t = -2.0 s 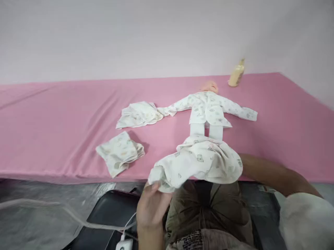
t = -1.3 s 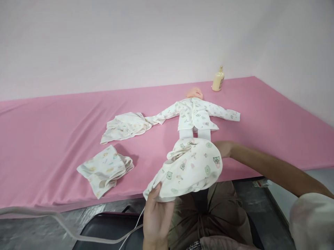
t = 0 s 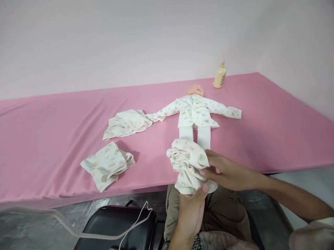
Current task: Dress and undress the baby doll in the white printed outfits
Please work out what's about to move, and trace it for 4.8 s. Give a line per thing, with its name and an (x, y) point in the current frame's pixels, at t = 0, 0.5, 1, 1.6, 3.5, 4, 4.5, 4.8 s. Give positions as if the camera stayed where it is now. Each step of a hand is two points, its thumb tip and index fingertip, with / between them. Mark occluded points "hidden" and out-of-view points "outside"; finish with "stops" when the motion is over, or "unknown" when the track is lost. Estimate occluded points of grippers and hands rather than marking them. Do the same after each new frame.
white printed baby pants: (189, 165) (187, 163) (186, 165) (194, 170) (192, 153) stops
left hand: (204, 181)/(192, 159) (203, 168)/(189, 154) (190, 166)/(192, 164) (196, 168)/(194, 157) (214, 168)/(210, 170) (209, 169)/(208, 169) (210, 168)/(205, 164) (211, 169)/(206, 163)
right hand: (204, 172)/(203, 177) (212, 190)/(197, 179) (210, 162)/(197, 161) (211, 158)/(196, 155) (206, 156)/(207, 155) (207, 159)/(210, 159) (210, 170)/(205, 149) (210, 162)/(205, 147)

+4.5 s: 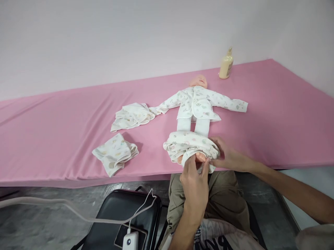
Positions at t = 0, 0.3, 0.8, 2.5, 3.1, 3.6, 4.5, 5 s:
white printed baby pants: (191, 147) (191, 145) (191, 144) (195, 138) (196, 136) stops
left hand: (207, 160)/(202, 156) (208, 161)/(203, 155) (205, 165)/(199, 156) (178, 135)/(176, 136) (181, 129)/(181, 128) (178, 127)/(178, 123) (179, 89)/(189, 93) (178, 87)/(186, 94)
right hand: (208, 162)/(204, 142) (209, 155)/(204, 139) (213, 143)/(209, 137) (216, 128)/(217, 132) (213, 126)/(217, 125) (217, 123)/(215, 124) (185, 122)/(193, 121) (186, 108)/(185, 109)

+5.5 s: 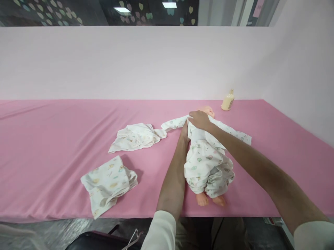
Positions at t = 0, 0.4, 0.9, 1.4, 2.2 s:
right hand: (191, 118)/(191, 121) (201, 130)/(202, 122) (225, 133)/(226, 137) (223, 123)/(221, 122) (192, 136)/(195, 141)

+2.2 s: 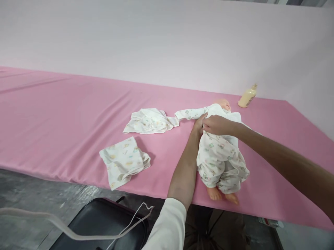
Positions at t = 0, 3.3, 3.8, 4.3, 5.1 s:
white printed baby pants: (221, 161) (224, 153) (221, 154) (222, 152) (230, 150)
right hand: (207, 128)/(210, 133) (227, 123)/(227, 127) (207, 124)/(211, 123) (217, 116)/(218, 120) (234, 120)/(235, 122)

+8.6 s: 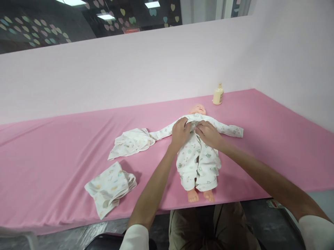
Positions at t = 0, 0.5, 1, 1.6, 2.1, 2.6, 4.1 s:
white printed baby shirt: (197, 121) (196, 123) (197, 126) (199, 127) (199, 130) hidden (198, 126)
left hand: (187, 122)/(185, 127) (188, 133)/(185, 139) (183, 139)/(185, 140) (191, 144)/(193, 147) (189, 122)/(193, 120) unknown
right hand: (195, 128)/(196, 133) (198, 129)/(198, 133) (215, 138)/(213, 141) (205, 145)/(200, 148) (196, 115)/(198, 116) unknown

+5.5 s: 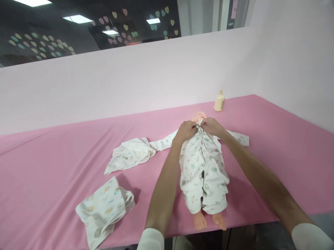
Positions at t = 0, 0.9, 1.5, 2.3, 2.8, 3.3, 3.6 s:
left hand: (194, 130)/(192, 132) (197, 133)/(198, 129) (197, 133)/(189, 133) (177, 132)/(174, 132) (181, 129)/(179, 128) (173, 126)/(175, 128) (170, 129)/(171, 131)
right hand: (204, 127)/(203, 129) (203, 134)/(205, 136) (204, 134)/(205, 136) (246, 134)/(247, 135) (194, 129)/(192, 126) (184, 138)/(179, 132) (185, 135)/(180, 129)

